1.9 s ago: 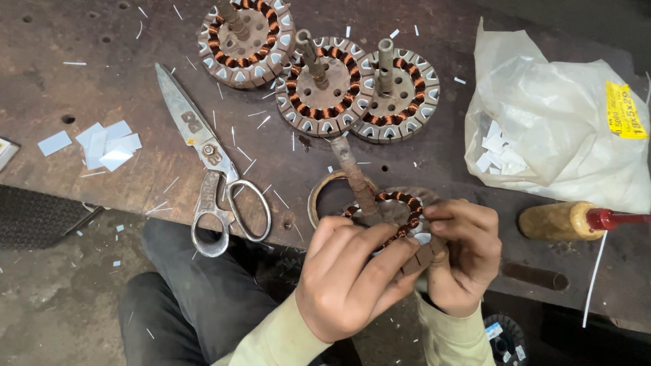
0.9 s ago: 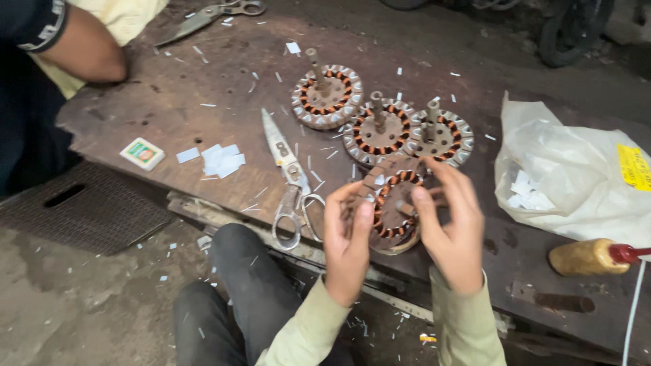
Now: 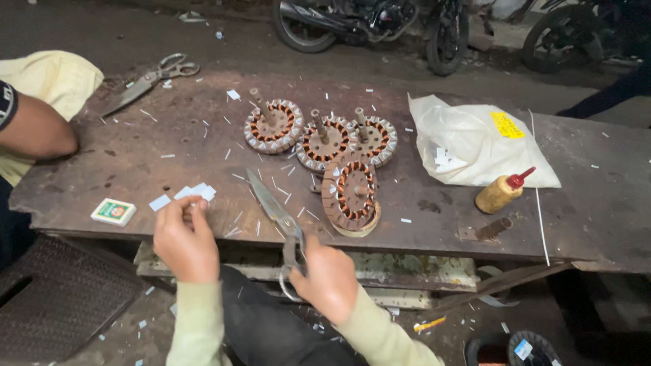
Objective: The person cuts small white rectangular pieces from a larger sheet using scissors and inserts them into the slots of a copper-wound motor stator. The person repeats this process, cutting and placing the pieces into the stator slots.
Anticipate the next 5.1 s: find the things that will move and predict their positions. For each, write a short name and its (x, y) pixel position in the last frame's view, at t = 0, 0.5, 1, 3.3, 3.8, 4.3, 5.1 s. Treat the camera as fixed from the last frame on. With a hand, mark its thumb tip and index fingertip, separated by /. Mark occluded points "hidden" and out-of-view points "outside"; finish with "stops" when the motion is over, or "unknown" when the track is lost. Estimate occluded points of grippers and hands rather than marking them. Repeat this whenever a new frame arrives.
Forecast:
large steel scissors: (288, 227) (291, 281) (291, 274) hidden hidden hidden (276, 286)
small white paper piece: (193, 201) (269, 239) (262, 244) (192, 304) (94, 365) outside (169, 358)
left hand: (201, 207)/(198, 203) (272, 244)/(269, 234) (265, 248)/(263, 239) (185, 311)/(179, 305) (121, 351)/(91, 341) outside/(99, 363) (167, 362)/(139, 355)
right hand: (296, 270)/(311, 257) (291, 327)/(301, 318) (275, 315)/(297, 303) unknown

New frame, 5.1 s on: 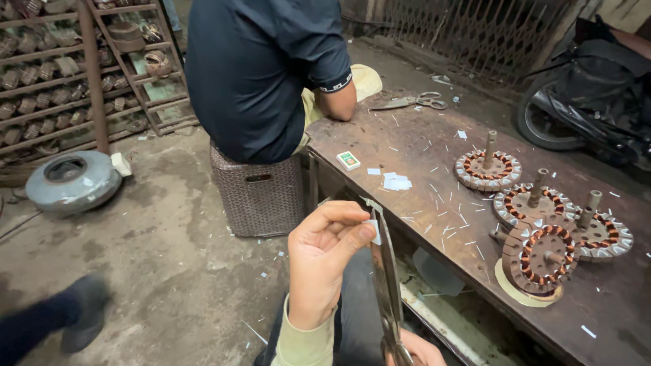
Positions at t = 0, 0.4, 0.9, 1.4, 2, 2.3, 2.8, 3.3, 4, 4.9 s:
large steel scissors: (390, 300) (392, 304) (409, 305) (410, 308) (408, 307) (408, 304) (388, 316) (376, 318) (393, 316) (437, 207)
small white paper piece: (373, 231) (379, 232) (409, 256) (406, 265) (396, 243) (398, 246) (362, 234) (351, 241) (387, 266) (379, 225)
left hand: (371, 232)/(363, 216) (375, 234)/(367, 219) (402, 257)/(397, 241) (399, 265)/(395, 248) (391, 250)/(385, 237) (393, 249)/(392, 231) (359, 237)/(352, 224) (346, 242)/(340, 229) (381, 266)/(373, 249) (373, 234)/(369, 222)
right hand: (396, 345)/(383, 339) (397, 364)/outside (405, 342)/(400, 359) outside/(406, 365) (404, 333)/(393, 351) (400, 358)/(394, 357) outside/(381, 365) outside/(371, 350) outside (433, 231)/(439, 240)

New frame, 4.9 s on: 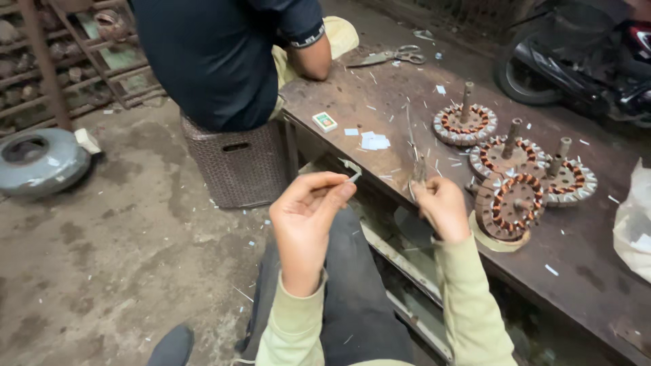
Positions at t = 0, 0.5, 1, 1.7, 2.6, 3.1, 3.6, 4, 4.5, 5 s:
copper-wound motor stator: (511, 204) (511, 204) (511, 204) (511, 204) (511, 204) (508, 198) (500, 200) (500, 194) stops
small white paper piece: (353, 178) (378, 170) (405, 177) (428, 183) (406, 232) (513, 193) (512, 176) stops
left hand: (348, 188)/(343, 177) (370, 172)/(371, 167) (400, 172)/(397, 169) (423, 180)/(420, 178) (411, 231)/(390, 229) (478, 197)/(472, 182) (502, 192)/(497, 174) (506, 185)/(498, 167) (516, 175)/(500, 163) (512, 180)/(502, 162)
right hand: (413, 187)/(420, 195) (399, 185)/(399, 179) (412, 180)/(412, 170) (434, 190)/(435, 180) (414, 234)/(413, 228) (508, 201)/(515, 201) (520, 179)/(524, 177) (518, 179)/(522, 166) (522, 177)/(512, 170) (524, 177)/(524, 165)

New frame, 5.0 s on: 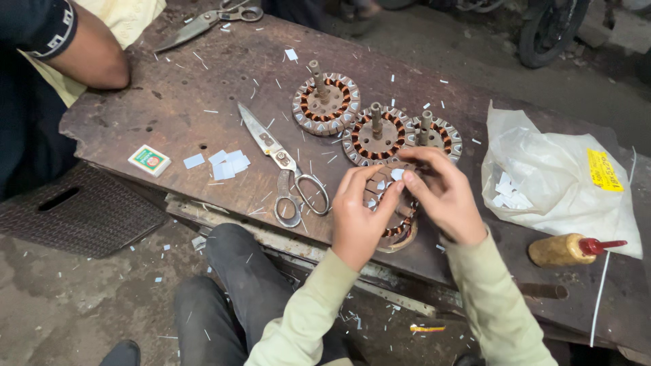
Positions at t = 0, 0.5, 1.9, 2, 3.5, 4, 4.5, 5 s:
copper-wound motor stator: (393, 206) (389, 208) hidden hidden (431, 242) (428, 243) (425, 225) (384, 208)
small white paper piece: (398, 174) hidden hidden hidden (455, 243) (453, 243) (440, 211) (373, 196)
left hand: (397, 186)/(382, 165) (393, 200)/(381, 167) (398, 196)/(389, 184) (412, 210)/(405, 197) (442, 266)/(445, 238) (447, 268)/(440, 235) (432, 234)/(430, 206) (368, 208)/(361, 187)
right hand: (408, 176)/(405, 158) (400, 180)/(404, 178) unknown

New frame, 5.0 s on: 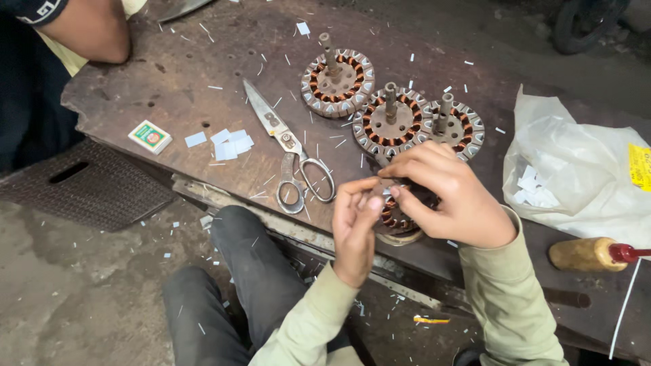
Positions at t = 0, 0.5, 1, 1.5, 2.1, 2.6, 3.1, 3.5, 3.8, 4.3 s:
copper-wound motor stator: (399, 203) (415, 206) stops
large steel scissors: (288, 141) (288, 141) (298, 161) (291, 283) (303, 260) (302, 258) (304, 250) (345, 210) (350, 216) (329, 243)
small white paper piece: hidden hidden (231, 153) (277, 220) (283, 214) (286, 215) (284, 214) (280, 263) (287, 276) (287, 314)
left hand: (382, 203)/(375, 181) (237, 168)/(233, 159) (236, 160)/(231, 153) (267, 206)/(277, 198) (280, 217)/(280, 204) (282, 219)/(284, 210) (285, 219)/(285, 208) (272, 267)/(275, 259) (274, 308)/(278, 279) (276, 329)/(273, 317)
right hand: (400, 193)/(392, 174) (351, 230)/(352, 222) (300, 216)/(320, 197) (279, 333)/(283, 325) (282, 297)/(296, 296) (277, 285)/(302, 290) (286, 282)/(302, 292) (301, 275)/(295, 274) (301, 277)/(302, 263) (297, 322)/(291, 311)

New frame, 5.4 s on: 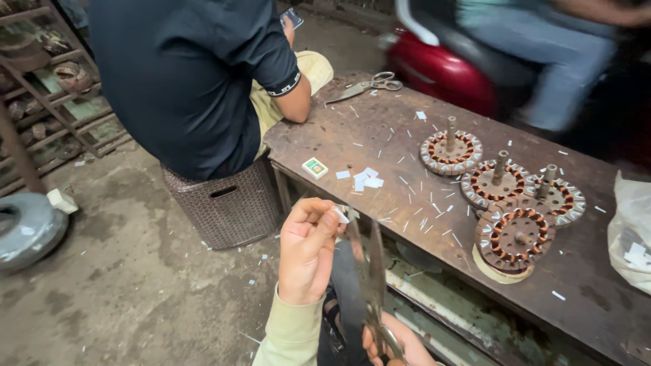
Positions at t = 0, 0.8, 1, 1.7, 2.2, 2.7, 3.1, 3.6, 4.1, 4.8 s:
large steel scissors: (372, 300) (384, 296) (381, 302) (387, 294) (371, 306) (375, 299) (381, 301) (384, 296) (387, 293) (357, 275)
small white paper piece: (341, 215) (364, 233) (362, 232) (346, 227) (337, 219) (353, 236) (358, 244) (364, 248) (338, 253) (321, 245)
left hand: (332, 215)/(329, 205) (360, 234)/(349, 221) (356, 232)/(347, 220) (349, 236)/(340, 217) (336, 225)/(330, 212) (349, 241)/(339, 222) (357, 251)/(347, 234) (356, 253)/(348, 237) (340, 260)/(333, 240) (324, 254)/(319, 237)
right hand: (377, 320)/(368, 335) outside/(395, 356) (385, 352)/(385, 353) (389, 333)/(382, 341) (380, 348)/(376, 355) (378, 337)/(371, 332) (381, 349)/(381, 342) (381, 360)/(392, 356) outside/(385, 323) (363, 355)/(371, 311)

